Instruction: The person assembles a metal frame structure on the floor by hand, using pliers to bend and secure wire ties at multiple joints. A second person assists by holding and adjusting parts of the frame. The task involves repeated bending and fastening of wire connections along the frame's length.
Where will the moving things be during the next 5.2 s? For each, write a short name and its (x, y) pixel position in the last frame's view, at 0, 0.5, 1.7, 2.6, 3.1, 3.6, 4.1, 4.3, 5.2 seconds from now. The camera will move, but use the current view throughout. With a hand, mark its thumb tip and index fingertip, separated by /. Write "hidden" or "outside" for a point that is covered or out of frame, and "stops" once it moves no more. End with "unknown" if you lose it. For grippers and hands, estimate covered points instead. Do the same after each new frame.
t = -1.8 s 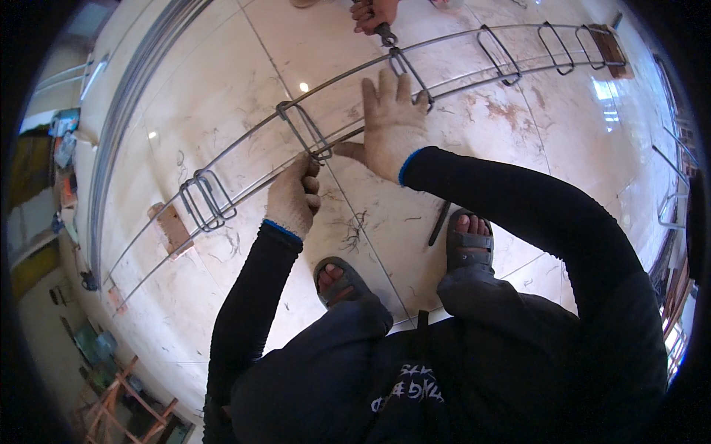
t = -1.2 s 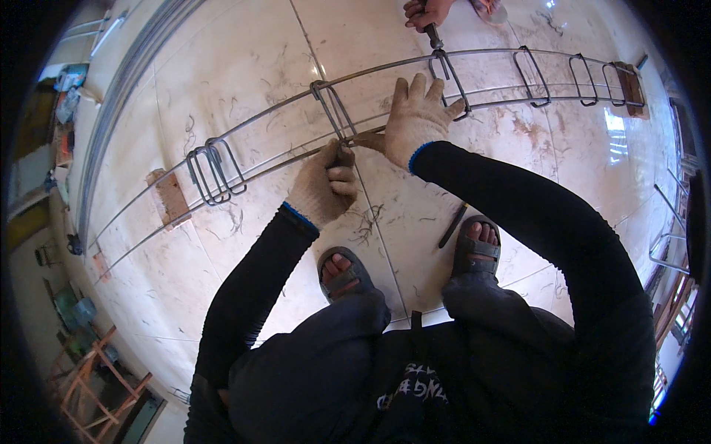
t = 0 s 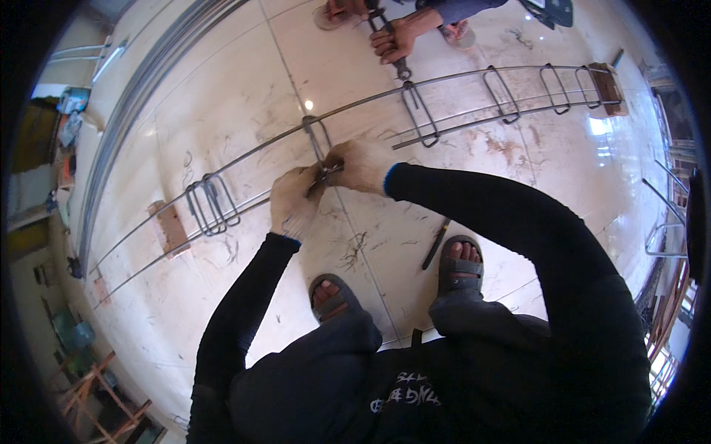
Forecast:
dark steel pincer pliers with yellow marks: (439, 239) (439, 239) (468, 211) (356, 211) (348, 213) (339, 213) (355, 215) (355, 215) (379, 214)
short thin tie wire: (325, 171) (320, 175) (337, 178) (337, 178) (334, 174) (329, 172) (345, 168) (340, 172) (356, 173)
left hand: (322, 183)/(320, 170) (325, 183)/(317, 174) (309, 182)/(332, 186) (356, 246)/(363, 256) (338, 242)/(344, 253) (330, 233)/(347, 254) (303, 224)/(304, 222) (323, 151)/(317, 169) (341, 138)/(345, 148)
right hand: (325, 184)/(334, 167) (325, 184)/(331, 171) (473, 212)/(488, 205) (371, 229)/(371, 216) (346, 234)/(352, 224) (335, 221)/(345, 220) (344, 207)/(343, 217) (346, 210)/(348, 220) (369, 225)/(365, 207)

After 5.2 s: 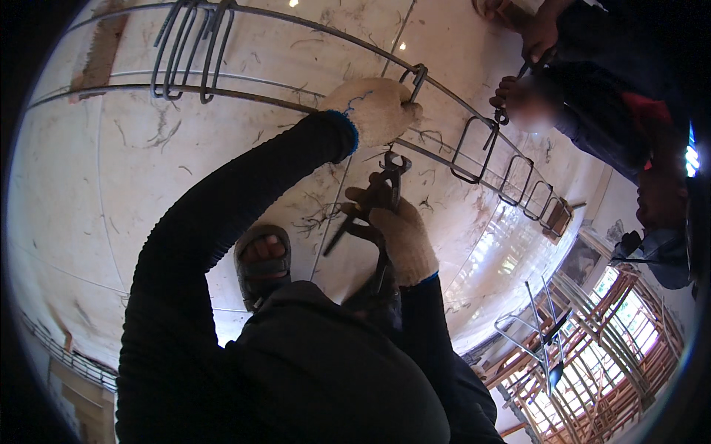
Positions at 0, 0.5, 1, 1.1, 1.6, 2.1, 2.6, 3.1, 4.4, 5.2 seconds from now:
dark steel pincer pliers with yellow marks: (381, 202) (382, 200) (391, 199) (396, 197) (401, 202) (399, 188) (405, 209) (391, 201) (385, 199) (400, 198)
right hand: (373, 212)/(367, 182) (387, 211)/(357, 185) (393, 207)/(371, 189) (394, 202)/(376, 189) (400, 186)/(371, 194) (396, 197)/(405, 192) (403, 222)/(382, 199) (400, 188)/(364, 197) (385, 193)/(357, 186) (395, 196)/(375, 207)

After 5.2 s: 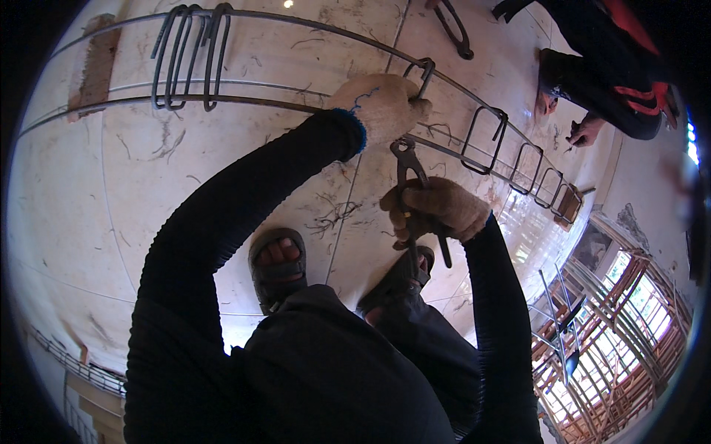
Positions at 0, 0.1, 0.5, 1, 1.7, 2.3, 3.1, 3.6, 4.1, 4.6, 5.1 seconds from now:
dark steel pincer pliers with yellow marks: (413, 194) (416, 195) (409, 184) (390, 202) (395, 196) (402, 197) (413, 188) (398, 204) (399, 204) (395, 210) (373, 204)
left hand: (424, 105)/(405, 106) (424, 106)/(406, 108) (426, 107)/(407, 109) (422, 104)/(405, 107) (424, 103)/(405, 107) (428, 106)/(404, 107) (383, 163)/(359, 142) (414, 176)/(412, 189) (412, 189)/(406, 194) (412, 185)/(408, 207) (388, 194)/(393, 202)
right hand: (408, 192)/(389, 204) (409, 187)/(397, 206) (396, 184)/(402, 200) (391, 193)/(356, 193) (402, 198)/(357, 199) (415, 181)/(404, 212) (394, 183)/(402, 198) (379, 211)/(374, 210) (378, 220)/(377, 231) (378, 237)/(362, 223) (357, 232)/(368, 227)

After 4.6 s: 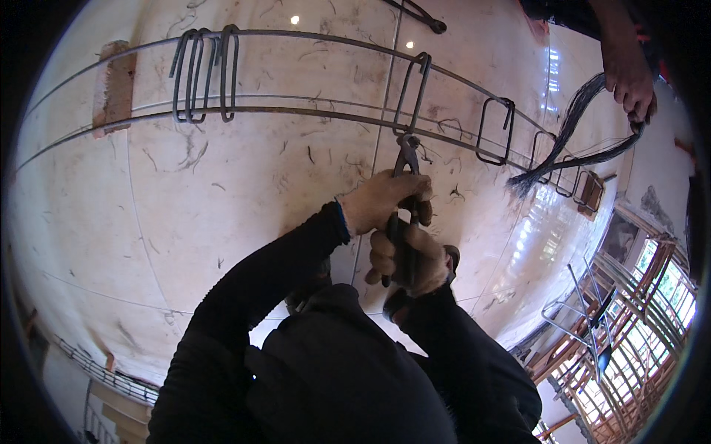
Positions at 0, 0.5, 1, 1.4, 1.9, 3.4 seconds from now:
dark steel pincer pliers with yellow marks: (407, 200) (388, 200) (434, 223) (490, 234) (475, 240) (475, 240)
folded bundle of tie wires: (589, 131) (589, 131) (589, 131) (589, 131) hidden (637, 193)
left hand: (424, 178)/(424, 200) (404, 190)/(410, 198) (416, 244)/(414, 235) (415, 227)/(411, 212) (309, 237)/(308, 227) (422, 171)/(424, 168)
right hand: (395, 230)/(380, 219) (377, 230)/(388, 225) (463, 232)/(468, 234) (506, 244)/(511, 249) (424, 173)/(424, 158) (629, 167)/(635, 170)

